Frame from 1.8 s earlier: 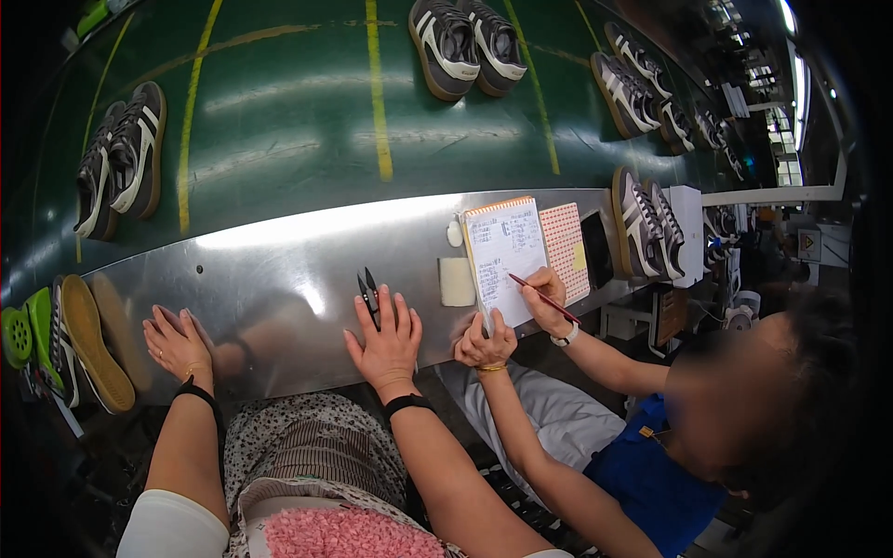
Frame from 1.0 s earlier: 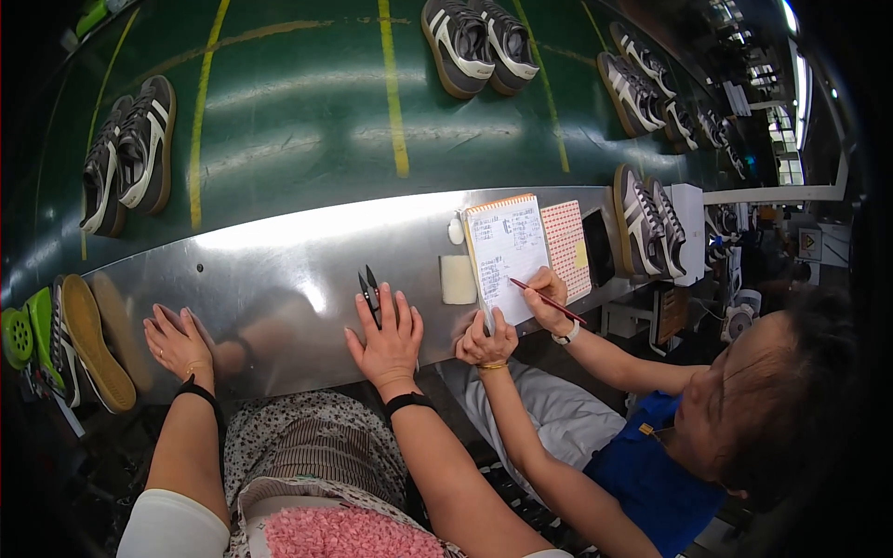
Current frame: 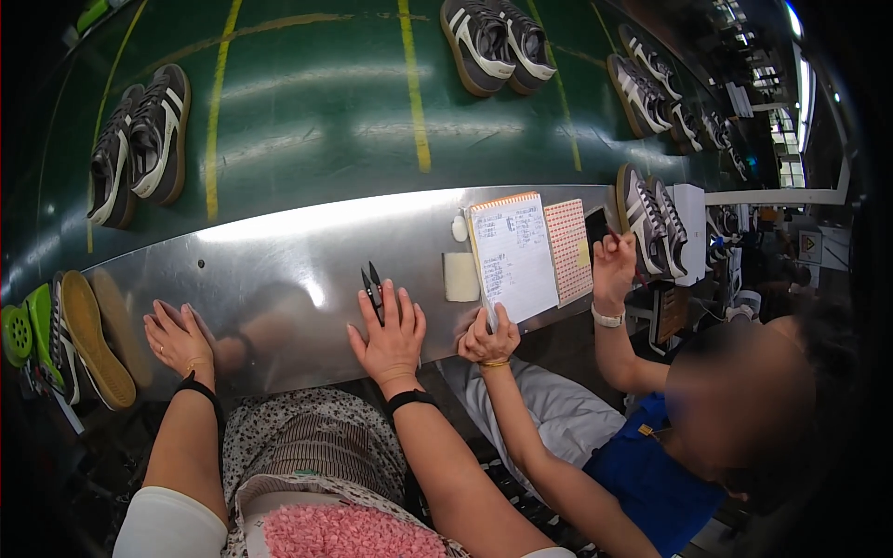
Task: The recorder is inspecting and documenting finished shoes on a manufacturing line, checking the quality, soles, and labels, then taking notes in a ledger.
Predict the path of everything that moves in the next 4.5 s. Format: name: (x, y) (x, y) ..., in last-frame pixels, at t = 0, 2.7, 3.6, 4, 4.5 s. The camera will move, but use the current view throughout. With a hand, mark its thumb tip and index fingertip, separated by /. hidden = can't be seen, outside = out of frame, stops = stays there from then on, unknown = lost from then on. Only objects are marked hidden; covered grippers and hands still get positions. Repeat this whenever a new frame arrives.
left hand: (182, 309)/(155, 303) (159, 321)/(133, 315) (150, 323)/(126, 317) (145, 324)/(121, 318) unknown
right hand: (355, 325)/(364, 292) (321, 339)/(327, 307) unknown

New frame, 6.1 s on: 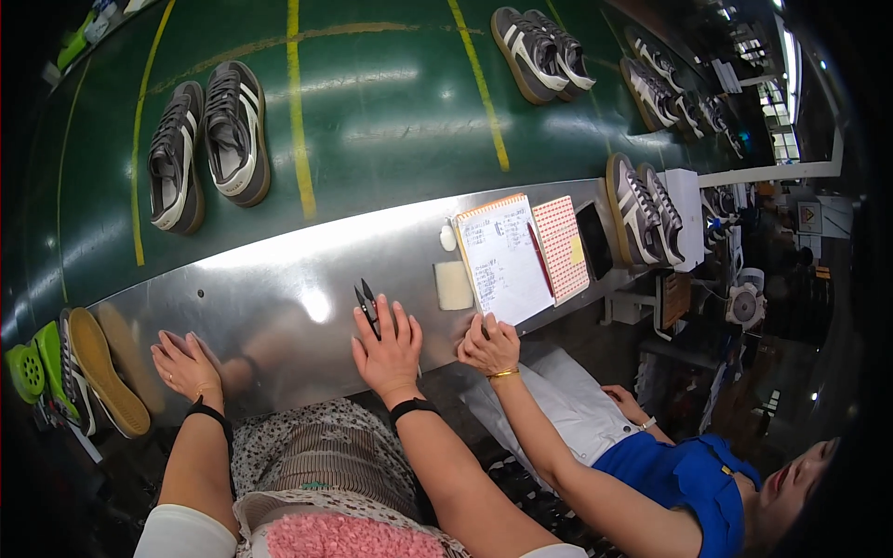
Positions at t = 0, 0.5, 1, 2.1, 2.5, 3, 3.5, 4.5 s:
gray sneaker with white stripes: (176, 158) (176, 158) (176, 158) (176, 158) (176, 158) (176, 158) (177, 146) (178, 365)
black thread snips: (367, 304) (367, 304) (367, 304) (367, 304) (367, 304) (367, 304) (351, 331) (347, 317)
right hand: (359, 340)/(360, 310) (354, 345)/(355, 315) (343, 349)/(342, 320) (433, 350)/(452, 324) (430, 344)/(464, 324) (407, 367)/(439, 341) (366, 351)/(363, 331) (363, 341)/(365, 320)

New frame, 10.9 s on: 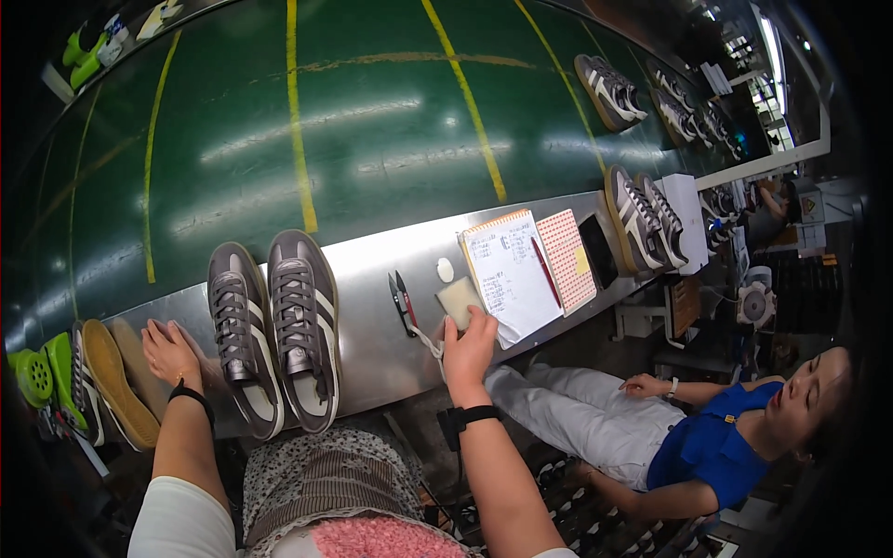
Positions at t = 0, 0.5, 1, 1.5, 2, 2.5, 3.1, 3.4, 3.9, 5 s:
gray sneaker with white stripes: (244, 338) (244, 338) (244, 338) (248, 335) (257, 355) (238, 359) (267, 352) (270, 351) (242, 358) (248, 370)
gray sneaker with white stripes: (304, 329) (304, 329) (304, 329) (313, 321) (347, 332) (336, 338) (348, 332) (346, 333) (366, 320) (344, 339)
left hand: (170, 325)/(149, 323) (169, 326)/(149, 322) (172, 323)/(151, 319) (258, 383)/(227, 340) (270, 402)/(272, 371) (262, 418)/(225, 356) (252, 376)/(249, 350) (260, 370)/(253, 343) (211, 358)/(255, 344) (233, 361)/(265, 345)
right hand: (452, 320)/(474, 307) (400, 339)/(412, 313) (341, 367)/(361, 324) (336, 362)/(347, 310) (360, 365)/(350, 352) (365, 389)/(367, 334) (391, 336)/(382, 322) (374, 346)/(377, 317) (394, 309)/(358, 319) (383, 321)/(327, 325)

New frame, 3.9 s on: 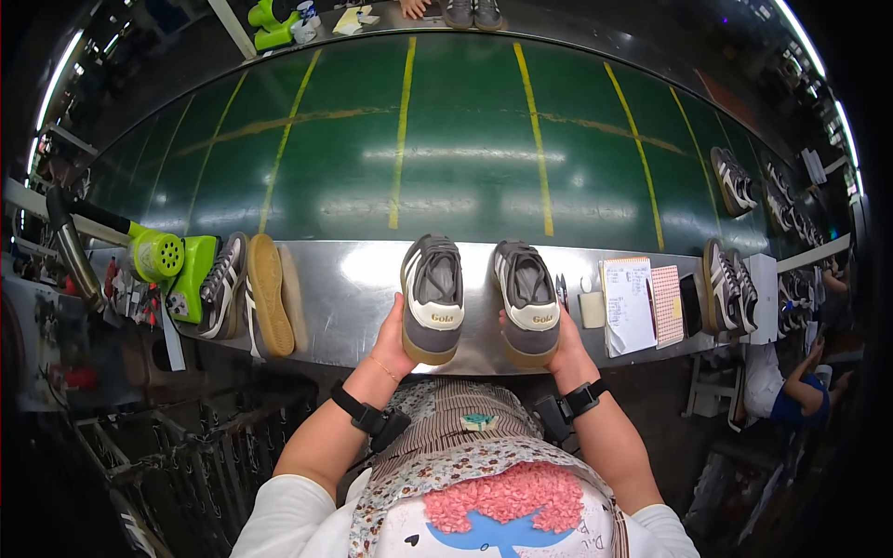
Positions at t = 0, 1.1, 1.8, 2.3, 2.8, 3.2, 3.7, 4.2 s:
gray sneaker with white stripes: (433, 297) (451, 297) (461, 299) (456, 294) (461, 273) (459, 274) (448, 265) (564, 105)
gray sneaker with white stripes: (526, 301) (514, 304) (529, 304) (523, 300) (511, 288) (505, 283) (492, 285) (590, 125)
left hand: (398, 293)/(438, 294) (433, 293)/(465, 288) (416, 308)/(468, 311) (425, 303)/(468, 313) (494, 321)/(507, 305) (502, 325)/(506, 310) (464, 360)/(454, 333) (578, 153)/(582, 124)
right hand: (548, 299)/(519, 300) (546, 299)/(506, 292) (566, 329)/(509, 315) (560, 319)/(506, 312) (497, 335)/(527, 311) (496, 328)/(521, 306) (518, 362)/(533, 343) (616, 365)/(625, 350)

